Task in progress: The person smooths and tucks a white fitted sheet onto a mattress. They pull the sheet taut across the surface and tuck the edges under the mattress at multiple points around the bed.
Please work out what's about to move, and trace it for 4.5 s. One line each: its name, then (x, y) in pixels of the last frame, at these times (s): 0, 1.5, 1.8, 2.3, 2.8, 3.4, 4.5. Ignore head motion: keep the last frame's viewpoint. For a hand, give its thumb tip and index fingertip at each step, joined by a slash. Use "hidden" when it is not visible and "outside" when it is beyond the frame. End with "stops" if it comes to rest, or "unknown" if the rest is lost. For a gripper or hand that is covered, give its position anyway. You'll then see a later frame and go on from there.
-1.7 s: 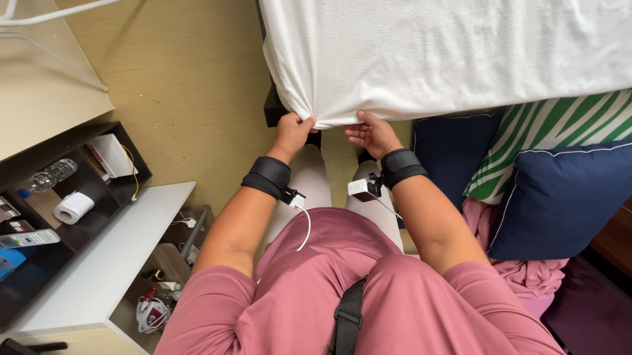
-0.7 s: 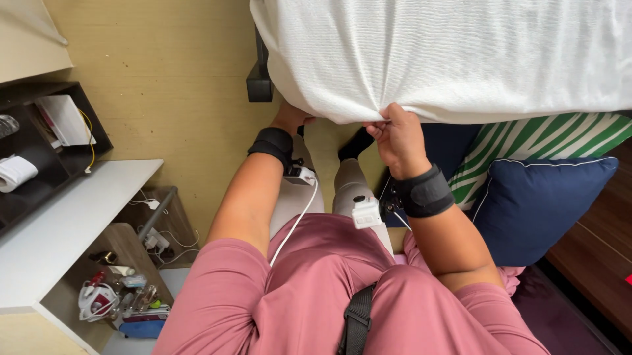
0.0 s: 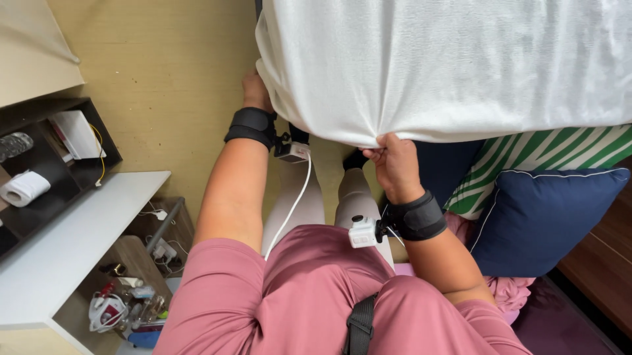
white fitted sheet: (439, 65) (461, 63) (461, 63) (461, 63) (461, 63) (461, 63) outside
left hand: (261, 67)/(276, 62) (406, 108)/(400, 96) (468, 128)/(461, 111) (543, 101)/(533, 82) (614, 89)/(610, 70) (558, 120)/(547, 110) (503, 144)/(492, 141)
right hand: (384, 137)/(375, 138) (464, 177)/(466, 170) (511, 184)/(513, 176) (596, 197)/(594, 188) outside (627, 153)/(616, 152) (594, 123)/(580, 122)

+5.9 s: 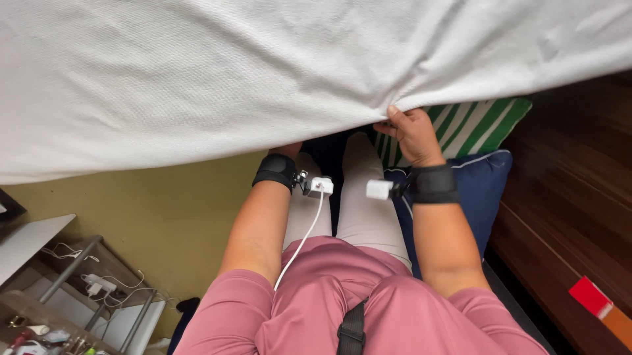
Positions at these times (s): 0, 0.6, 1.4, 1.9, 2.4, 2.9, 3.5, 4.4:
white fitted sheet: (276, 67) (320, 28) (293, 11) outside stops
left hand: (304, 122)/(292, 103) (295, 132)/(287, 117) (244, 117)/(250, 114) (229, 171)/(225, 158) (197, 192)/(184, 161) (235, 219)/(212, 169) (256, 207)/(234, 164) (245, 231)/(234, 199)
right hand: (393, 107)/(383, 103) (379, 92)/(390, 70) (428, 82)/(401, 70) (466, 145)/(468, 133) outside outside outside (557, 271)/(565, 252)

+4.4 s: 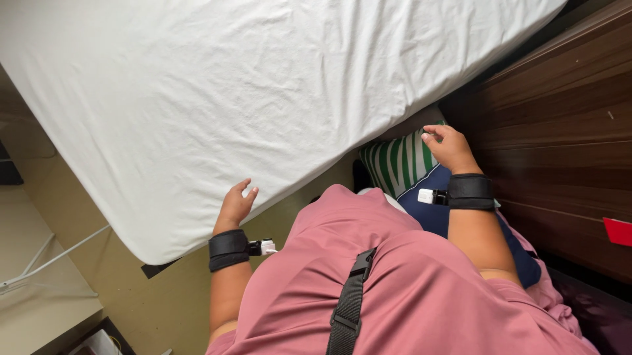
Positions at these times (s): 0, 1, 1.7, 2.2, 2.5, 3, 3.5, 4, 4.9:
white fitted sheet: (242, 94) (242, 94) (316, 44) (331, 40) (332, 38) (328, 39) (310, 40) (276, 66) (240, 97)
left hand: (256, 188)/(248, 178) (362, 51)/(350, 33) (376, 39)/(368, 4) (387, 15)/outside (395, 15)/outside (393, 16)/outside (378, 68)/(380, 41) (326, 104)/(324, 90) (321, 140)/(314, 134)
right hand: (424, 135)/(426, 127) (407, 54)/(415, 35) (411, 32)/(423, 14) outside outside outside (426, 32)/(438, 19) (390, 80)/(398, 65) (357, 132)/(357, 128)

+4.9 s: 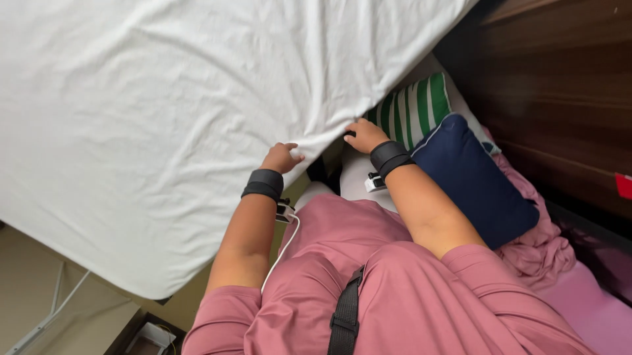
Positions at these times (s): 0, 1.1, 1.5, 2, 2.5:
white fitted sheet: (193, 113) (217, 117) stops
left hand: (302, 158)/(293, 146) (291, 205)/(279, 194) (242, 246)/(229, 235) (186, 283)/(176, 269) (162, 303)/(154, 292)
right hand: (345, 139)/(345, 130) (373, 167)/(368, 156) (343, 189)/(340, 177) (302, 247)/(301, 237) (286, 270)/(286, 263)

